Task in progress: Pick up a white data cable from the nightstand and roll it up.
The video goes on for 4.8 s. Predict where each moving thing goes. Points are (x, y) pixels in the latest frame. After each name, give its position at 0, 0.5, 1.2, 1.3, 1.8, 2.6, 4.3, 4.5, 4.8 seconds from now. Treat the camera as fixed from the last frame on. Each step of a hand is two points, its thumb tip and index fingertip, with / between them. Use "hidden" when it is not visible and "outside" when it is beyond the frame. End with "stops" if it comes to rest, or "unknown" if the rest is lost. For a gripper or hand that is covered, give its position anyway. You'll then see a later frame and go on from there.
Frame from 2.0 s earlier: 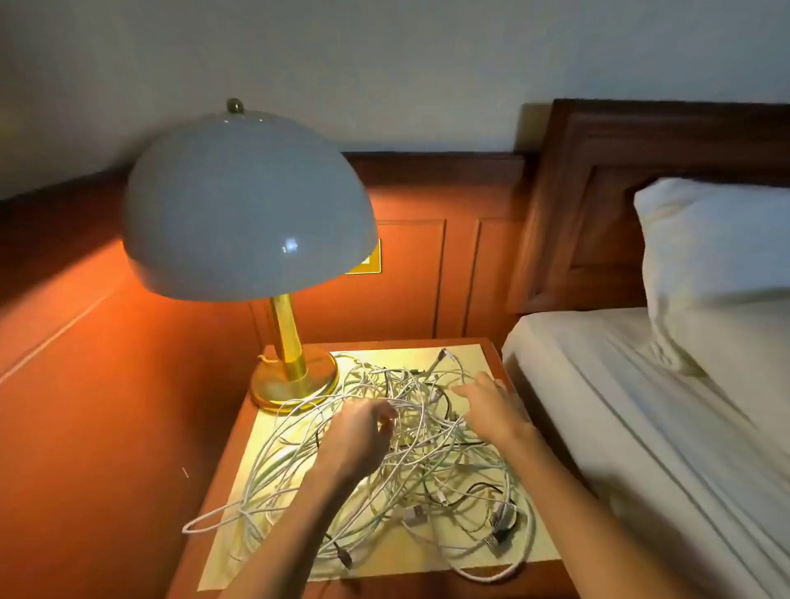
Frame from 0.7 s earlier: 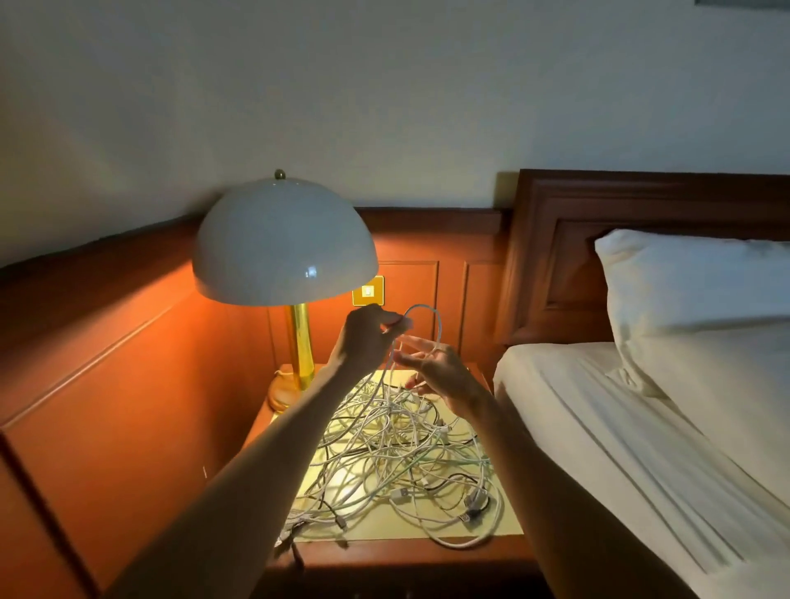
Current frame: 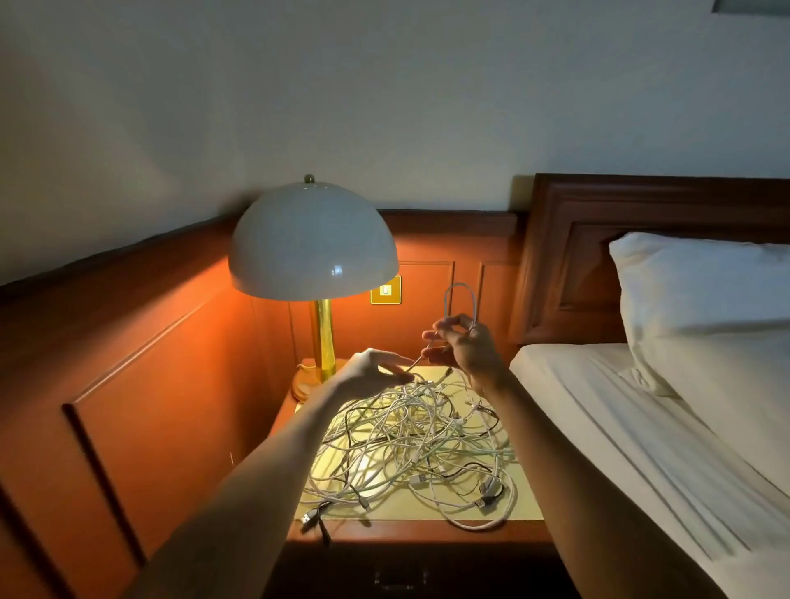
white data cable: (454, 315) (511, 290) (421, 317) (409, 317) (440, 288) (529, 239) (438, 383) (440, 432) (496, 577)
left hand: (409, 382)/(410, 366) (385, 379)/(385, 359) (395, 282)/(403, 307) (392, 287)/(403, 310) (404, 402)/(397, 373) (429, 342)/(424, 314) (381, 400)/(388, 417) (379, 445)/(381, 464) (400, 462)/(417, 499)
right hand: (438, 329)/(435, 329) (522, 278)/(524, 275) (406, 339)/(399, 336) (386, 359)/(386, 342) (424, 308)/(420, 317) (505, 242)/(499, 248) (455, 388)/(433, 406) (455, 415)/(432, 405) (426, 430)/(409, 433)

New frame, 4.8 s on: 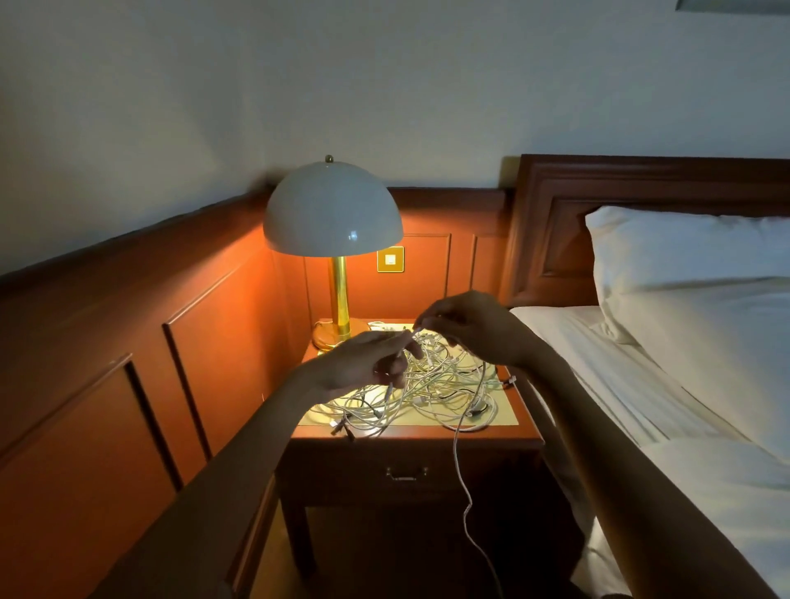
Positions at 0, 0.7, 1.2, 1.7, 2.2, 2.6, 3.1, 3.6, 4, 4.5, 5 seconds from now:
white data cable: (469, 401) (438, 433) (503, 453) (422, 399) (435, 390) (403, 385) (414, 393) (423, 377) (416, 367) (419, 390) (414, 394)
left hand: (410, 337)/(420, 361) (398, 305)/(421, 308) (428, 376)/(431, 395) (399, 344)/(414, 345) (432, 372)/(427, 413) (394, 340)/(416, 342) (414, 382)/(416, 413) (429, 367)/(434, 376) (409, 340)/(422, 365) (420, 374)/(420, 391) (418, 370)/(411, 403)
right hand: (426, 320)/(415, 324) (416, 359)/(403, 371) (426, 385)/(431, 388) (417, 383)/(408, 407) (429, 389)/(446, 391) (404, 403)/(391, 409) (439, 369)/(440, 377) (427, 409)/(423, 407) (434, 351)/(423, 378) (414, 405)/(415, 401) (415, 379)/(423, 370)

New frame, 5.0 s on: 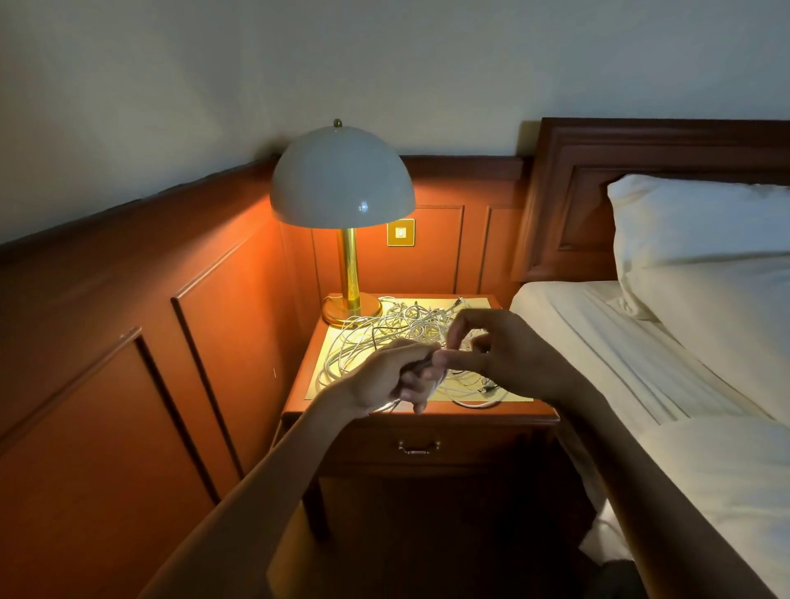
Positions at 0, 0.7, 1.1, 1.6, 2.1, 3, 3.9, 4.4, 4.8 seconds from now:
white data cable: (434, 371) (436, 354) (436, 347) (453, 385) (458, 410) (420, 389) (415, 388) (430, 393) (427, 395)
left hand: (439, 346)/(432, 379) (431, 323)/(435, 374) (422, 307)/(438, 345) (440, 354)/(440, 375) (455, 371)/(452, 406) (424, 354)/(413, 380) (410, 350)/(406, 389) (425, 356)/(424, 392) (426, 363)/(419, 374)
right hand: (436, 355)/(443, 345) (442, 348)/(435, 341) (439, 319)/(433, 319) (453, 342)/(451, 359) (466, 359)/(459, 354) (425, 384)/(418, 381) (453, 382)/(444, 366) (448, 380)/(441, 373) (437, 376)/(424, 379)

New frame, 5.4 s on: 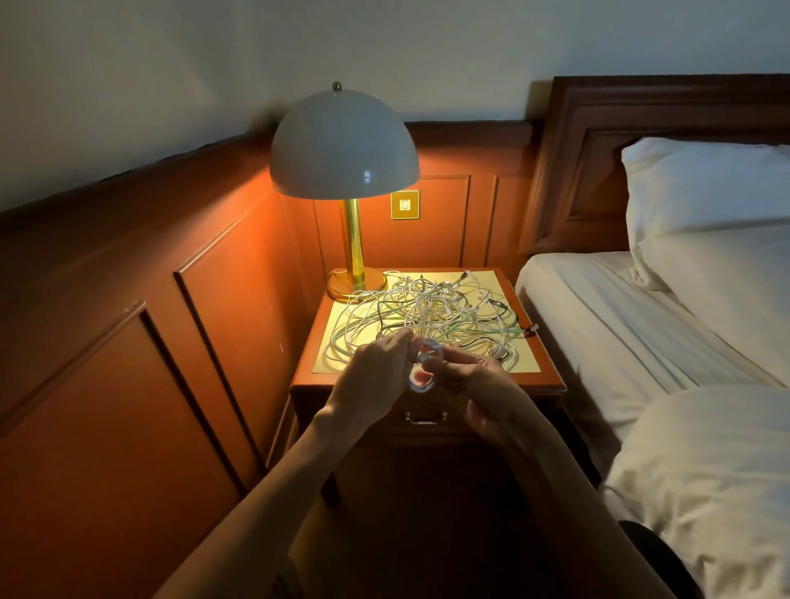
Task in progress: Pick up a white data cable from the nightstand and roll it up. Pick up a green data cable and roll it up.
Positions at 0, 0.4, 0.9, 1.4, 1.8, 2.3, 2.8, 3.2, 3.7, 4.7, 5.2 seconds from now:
white data cable: (425, 368) (424, 369) (423, 364) (423, 364) (426, 360) (438, 350) (456, 346) (493, 362) (539, 356) (534, 359) (537, 362)
green data cable: hidden hidden hidden hidden hidden hidden hidden hidden (522, 322) (522, 322) (502, 317)
left hand: (418, 337)/(413, 340) (417, 339)/(412, 343) (407, 342)/(414, 349) (425, 318)/(424, 330) (417, 334)/(429, 312) (427, 332)/(452, 322) (444, 325)/(468, 316) (481, 333)/(491, 328) (491, 323)/(509, 328) (497, 309)/(494, 313) (480, 318)/(479, 320)
right hand: (426, 366)/(417, 352) (413, 368)/(418, 363) (428, 369)/(432, 362) (437, 351)/(429, 376) (434, 360)/(439, 381) (446, 365)/(443, 373) (461, 356)/(458, 369) (507, 362)/(507, 348) (551, 353)/(549, 360) (533, 358)/(551, 343) (507, 330)/(503, 322)

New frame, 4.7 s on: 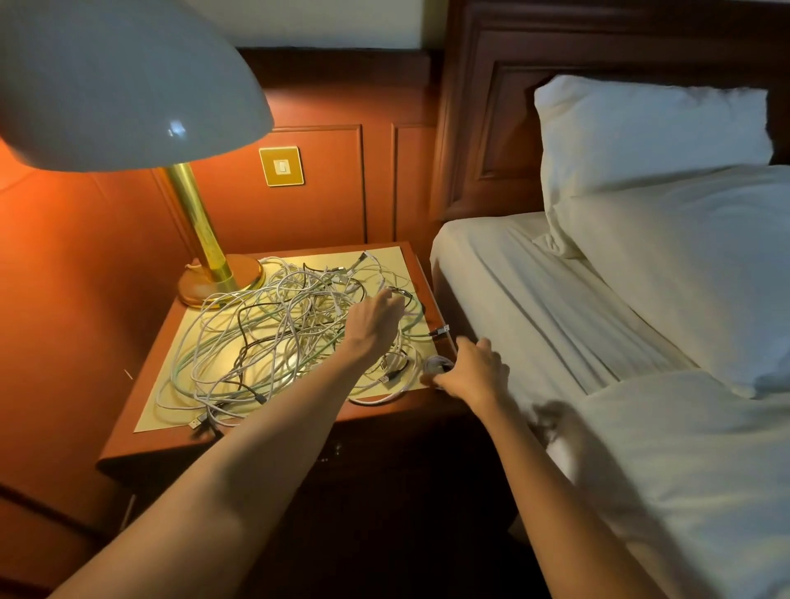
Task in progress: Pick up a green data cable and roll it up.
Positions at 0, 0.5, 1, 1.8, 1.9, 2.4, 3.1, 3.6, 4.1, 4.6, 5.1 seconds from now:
green data cable: (417, 336) (398, 320) (380, 276) (374, 136) (366, 106) (200, 188) outside outside (3, 591) outside (62, 534)
left hand: (392, 309)/(390, 313) (372, 321)/(372, 323) (374, 333)/(362, 290) (383, 203)/(391, 215) (350, 175)/(362, 188) (161, 222)/(183, 206) outside outside/(103, 421) outside/(97, 256) (116, 431)/(217, 425) (119, 355)/(140, 334)
right hand: (436, 371)/(458, 346) (409, 331)/(404, 319) (402, 260)/(402, 265) (430, 117)/(413, 130) (454, 100)/(438, 116) (344, 267)/(340, 285) outside/(59, 296) (10, 327)/(14, 344) (126, 456)/(93, 481) (93, 418)/(157, 392) (140, 511)/(167, 513)

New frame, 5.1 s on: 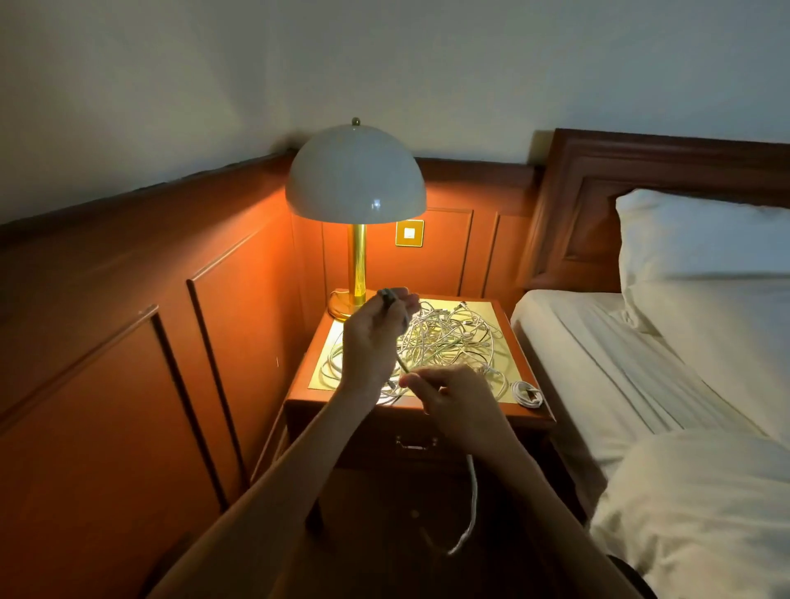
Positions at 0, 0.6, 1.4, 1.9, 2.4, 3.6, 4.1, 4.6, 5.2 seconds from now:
green data cable: (401, 358) (420, 334) (416, 323) (420, 367) (400, 367) (408, 352) (416, 360) (422, 373) (439, 363)
left hand: (399, 304)/(407, 297) (413, 300)/(421, 311) (410, 293)/(417, 300) (422, 351)/(428, 381) (402, 331)/(412, 361) (389, 321)/(401, 361) (399, 335)/(406, 348) (411, 334)/(418, 374) (427, 334)/(436, 356)
right hand: (405, 374)/(404, 387) (434, 336)/(430, 363) (439, 340)/(427, 349) (440, 349)/(438, 346) (412, 331)/(407, 331) (418, 336)/(419, 355) (413, 346)/(407, 356) (432, 348)/(423, 362) (451, 350)/(449, 346)

